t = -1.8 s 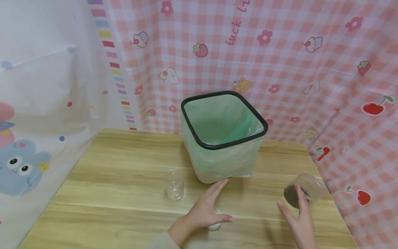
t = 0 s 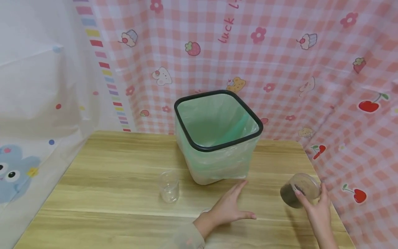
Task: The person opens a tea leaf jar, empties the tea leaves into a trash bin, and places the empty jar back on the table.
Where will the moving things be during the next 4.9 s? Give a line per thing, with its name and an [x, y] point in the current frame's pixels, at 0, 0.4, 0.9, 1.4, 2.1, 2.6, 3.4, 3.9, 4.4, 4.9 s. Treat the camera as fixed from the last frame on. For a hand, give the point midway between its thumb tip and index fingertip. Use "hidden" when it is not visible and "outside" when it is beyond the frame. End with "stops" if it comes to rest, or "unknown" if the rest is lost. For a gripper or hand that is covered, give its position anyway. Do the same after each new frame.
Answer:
clear plastic tea jar: [297, 192] [297, 192] [297, 192] [297, 192] [297, 192] [297, 192] [298, 190] [295, 193] [282, 194] [259, 196]
clear plastic jar lid: [306, 186] [306, 186] [306, 186] [306, 186] [306, 186] [306, 186] [304, 187] [302, 186] [290, 186] [266, 189]
left hand: [249, 193] [257, 192] [264, 189] [274, 187] [285, 186] [289, 187] [291, 186] [289, 186] [281, 186] [259, 188]
right hand: [306, 184] [307, 184] [310, 185] [311, 185] [311, 184] [307, 185] [303, 184] [302, 184] [292, 183] [267, 186]

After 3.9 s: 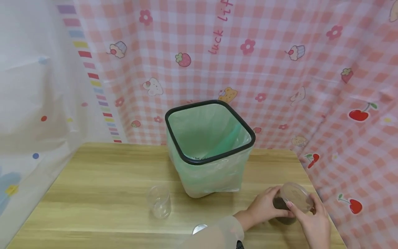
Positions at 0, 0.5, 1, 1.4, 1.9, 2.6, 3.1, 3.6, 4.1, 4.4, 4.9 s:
clear plastic tea jar: [290, 204] [277, 206] [253, 209] [234, 208] [231, 210] [229, 215] [225, 208] [225, 216] [223, 233] [224, 212] [223, 209]
clear plastic jar lid: [297, 197] [284, 198] [259, 202] [241, 205] [239, 207] [239, 214] [233, 204] [234, 215] [235, 233] [233, 211] [232, 205]
left hand: [284, 197] [275, 197] [253, 201] [235, 202] [233, 206] [231, 209] [226, 203] [228, 212] [229, 221] [226, 208] [225, 206]
right hand: [297, 194] [286, 194] [261, 198] [242, 198] [233, 194] [230, 201] [234, 194] [230, 204] [233, 220] [237, 192] [230, 198]

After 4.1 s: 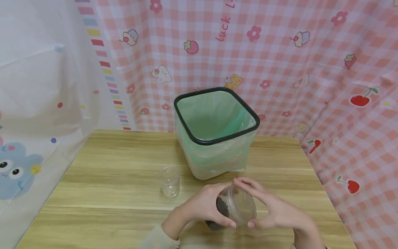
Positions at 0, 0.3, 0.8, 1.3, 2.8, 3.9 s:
clear plastic tea jar: [229, 207] [231, 190] [229, 187] [226, 204] [226, 204] [224, 194]
clear plastic jar lid: [241, 204] [239, 187] [238, 182] [239, 202] [237, 202] [234, 191]
left hand: [235, 198] [232, 187] [231, 184] [231, 197] [228, 200] [226, 191]
right hand: [238, 196] [242, 172] [235, 178] [237, 197] [234, 197] [230, 185]

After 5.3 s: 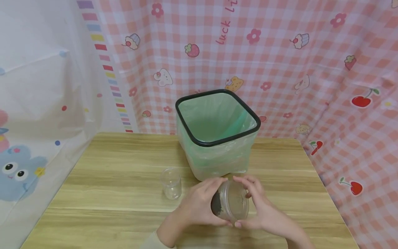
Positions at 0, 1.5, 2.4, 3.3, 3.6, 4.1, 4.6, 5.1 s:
clear plastic tea jar: [225, 202] [224, 200] [220, 189] [216, 191] [212, 191] [208, 190] [205, 190] [203, 189]
clear plastic jar lid: [235, 201] [234, 197] [232, 185] [240, 191] [243, 192] [247, 197] [243, 213] [245, 215]
left hand: [228, 198] [226, 197] [223, 184] [218, 187] [214, 187] [209, 186] [205, 186] [203, 186]
right hand: [231, 196] [229, 192] [228, 181] [233, 187] [235, 190] [241, 194] [239, 206] [241, 211]

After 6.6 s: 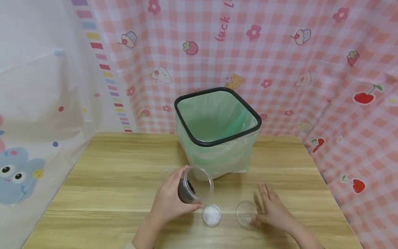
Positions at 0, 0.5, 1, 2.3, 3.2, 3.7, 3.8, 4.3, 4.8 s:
clear plastic tea jar: [194, 187] [191, 185] [190, 184] [163, 141] [172, 93] [177, 94] [178, 94] [185, 98] [189, 96]
left hand: [195, 184] [193, 181] [190, 180] [167, 138] [177, 95] [185, 93] [187, 95] [193, 100] [196, 101]
right hand: [252, 196] [264, 147] [257, 116] [252, 120] stops

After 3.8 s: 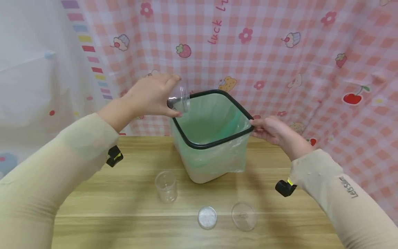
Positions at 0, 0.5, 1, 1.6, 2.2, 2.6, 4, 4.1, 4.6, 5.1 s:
clear plastic tea jar: [171, 97] [179, 100] [183, 99] [185, 98] [185, 98] [186, 100] [191, 101] [191, 100] [192, 97] [195, 95]
left hand: [181, 98] [187, 103] [190, 103] [190, 103] [189, 104] [189, 106] [194, 108] [194, 107] [195, 103] [198, 101]

